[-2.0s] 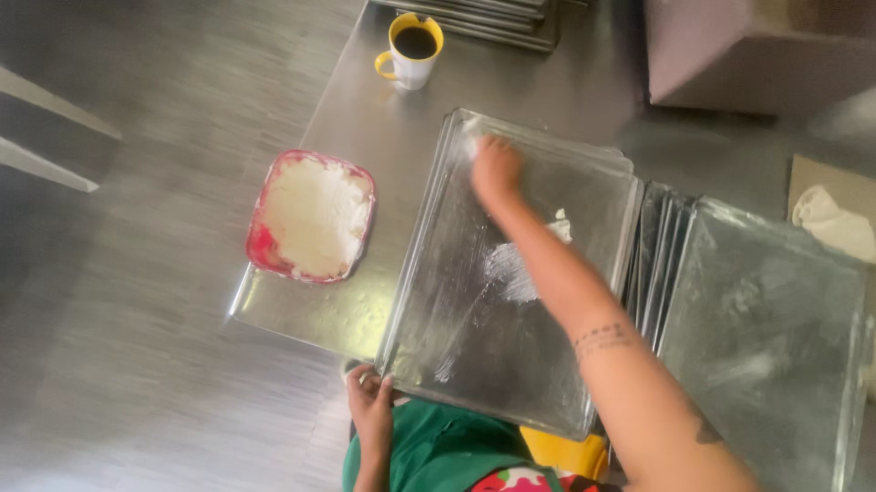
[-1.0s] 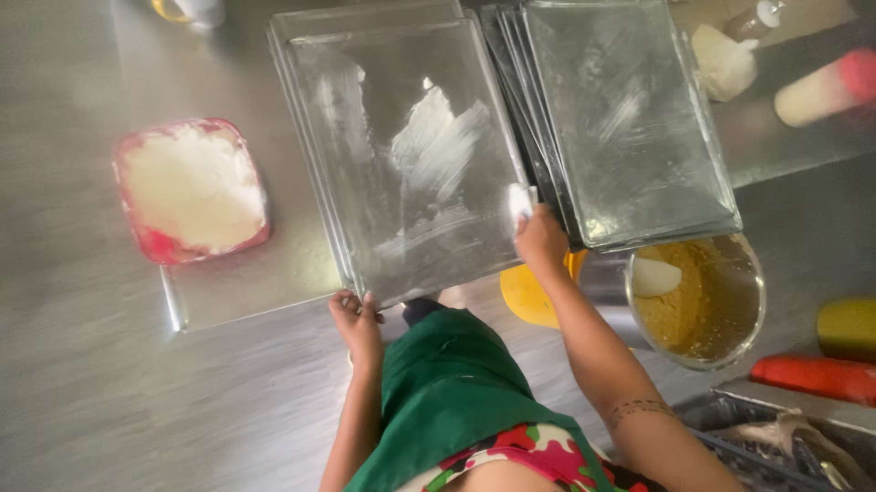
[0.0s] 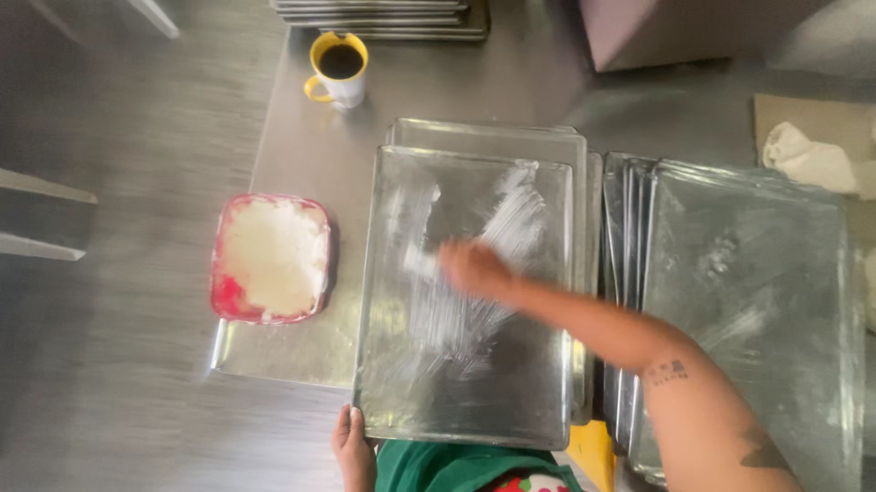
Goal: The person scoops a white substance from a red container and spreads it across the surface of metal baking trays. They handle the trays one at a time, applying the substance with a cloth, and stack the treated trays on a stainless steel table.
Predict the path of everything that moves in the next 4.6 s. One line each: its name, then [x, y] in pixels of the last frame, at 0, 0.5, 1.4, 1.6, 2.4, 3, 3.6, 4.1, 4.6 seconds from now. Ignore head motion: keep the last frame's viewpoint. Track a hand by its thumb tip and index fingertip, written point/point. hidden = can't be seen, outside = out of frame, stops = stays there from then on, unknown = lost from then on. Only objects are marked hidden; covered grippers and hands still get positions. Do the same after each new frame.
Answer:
white cloth: [422, 261] [444, 310] outside outside [631, 318] [418, 262] [479, 303] [627, 359] [454, 338]
metal baking tray: [465, 297] [464, 288] [480, 325] [615, 332] [772, 339] stops
metal baking tray: hidden hidden hidden [484, 365] [484, 365] [450, 310] [508, 286] [524, 341] [498, 332]
left hand: [354, 409]/[358, 401] [352, 405]/[360, 397] outside/[398, 427] [499, 487]/[511, 412] [383, 381]/[367, 371] [388, 397]/[383, 403] [393, 369]/[392, 362] [402, 373]/[399, 378] [398, 387]/[398, 388]
right hand: [447, 265]/[452, 265] [468, 324]/[470, 322] outside outside [631, 344]/[646, 343] [434, 269]/[442, 260] [483, 328]/[491, 328] [618, 378]/[636, 380] [476, 362]/[486, 356]

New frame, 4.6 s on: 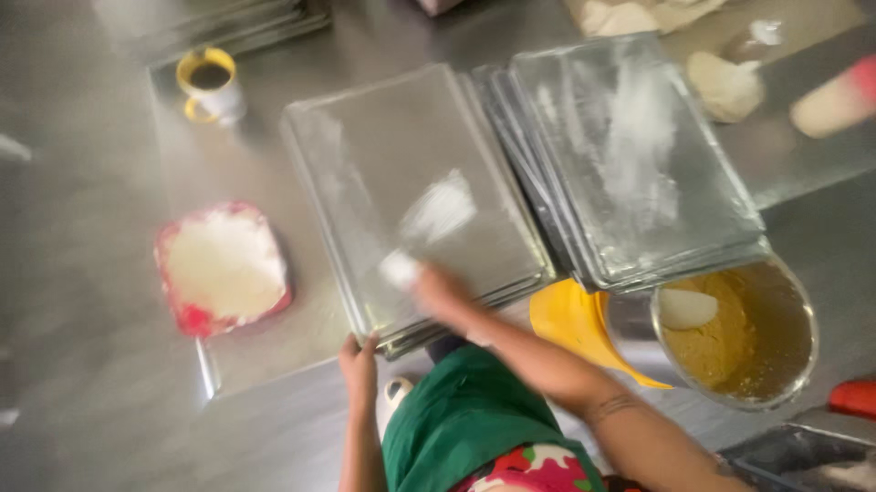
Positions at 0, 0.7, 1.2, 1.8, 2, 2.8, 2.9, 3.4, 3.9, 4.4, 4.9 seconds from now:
white cloth: [400, 269] [443, 69] [340, 67] [408, 82] [371, 270] [462, 112] [430, 122] [528, 199] [554, 183] [727, 196] [638, 177]
metal baking tray: [411, 202] [414, 185] [418, 187] [408, 188] [401, 180] [403, 205] [402, 203] [423, 201] [441, 179] [584, 190] [579, 166]
left hand: [372, 336]/[372, 340] [374, 343]/[366, 333] [377, 338]/[367, 330] [371, 339]/[370, 341] [367, 333]/[367, 340] [374, 342]/[375, 342] [377, 340]/[376, 340] [400, 330]/[375, 316] [398, 269]/[370, 264] [500, 226]/[489, 231] [471, 241]/[465, 226]
right hand: [427, 279]/[434, 272] [439, 89]/[446, 86] [348, 79]/[355, 77] [420, 86]/[422, 93] [394, 266]/[393, 261] [461, 126]/[469, 122] [438, 127]/[440, 130] [525, 211]/[541, 207] [550, 189]/[566, 184] [723, 198]/[738, 185] [641, 177]/[639, 170]

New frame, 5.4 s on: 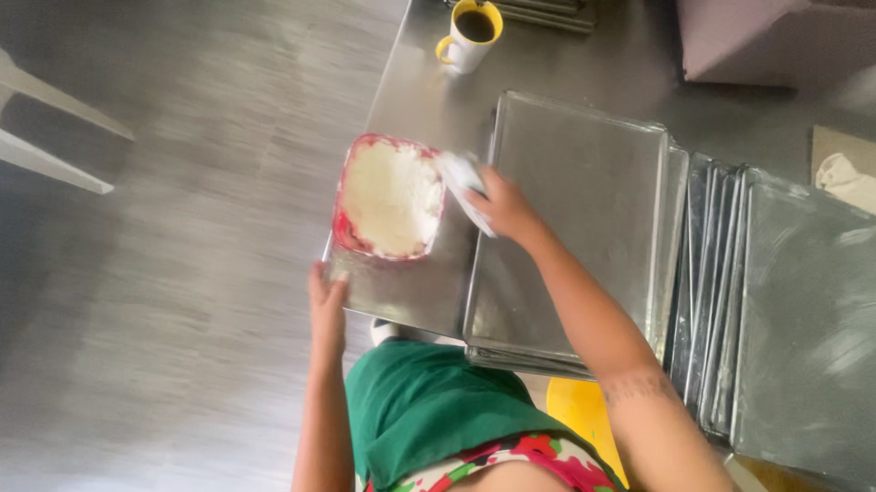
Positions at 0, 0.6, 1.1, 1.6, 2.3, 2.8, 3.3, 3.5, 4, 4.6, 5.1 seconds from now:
white cloth: [465, 189] [435, 201] [651, 338] [674, 357] [624, 238] [493, 127] [555, 266] [578, 218] [623, 310] [599, 136] [545, 129]
metal baking tray: [572, 230] [572, 230] [572, 230] [580, 250] [593, 283] [561, 254] [550, 233] [549, 230] [561, 256] [533, 239] [542, 233]
left hand: [346, 278]/[325, 259] [427, 288]/[415, 269] [483, 297]/[469, 279] unknown
right hand: [469, 196]/[479, 171] [444, 202]/[434, 197] [667, 337]/[647, 322] [692, 354]/[671, 336] [622, 251]/[629, 254] [498, 151]/[506, 144] [558, 282]/[566, 279] [569, 240]/[573, 238] [606, 327]/[618, 328] [598, 161]/[606, 154] [546, 161]/[553, 152]

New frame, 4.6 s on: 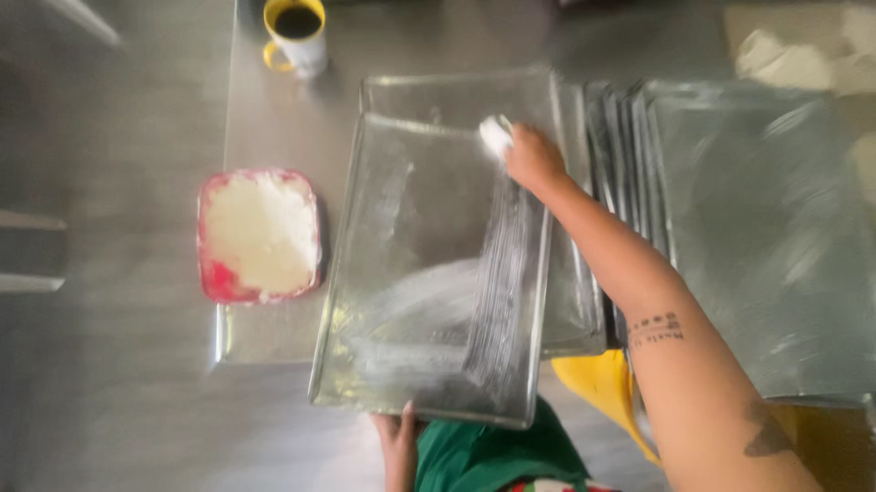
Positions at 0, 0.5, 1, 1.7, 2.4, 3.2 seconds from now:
white cloth: [495, 137] [444, 142] [449, 218] [715, 421] outside [700, 420]
metal baking tray: [441, 271] [452, 264] [426, 260] [529, 382] [817, 310] [820, 309]
left hand: [408, 407]/[382, 392] [419, 408]/[391, 393] [406, 397]/[379, 382] [452, 432]/[456, 408] [716, 393]/[720, 407] [391, 298]/[372, 293]
right hand: [502, 162]/[508, 153] [453, 173]/[458, 162] [464, 239]/[471, 234] [718, 440]/[713, 406] outside [705, 430]/[711, 402]

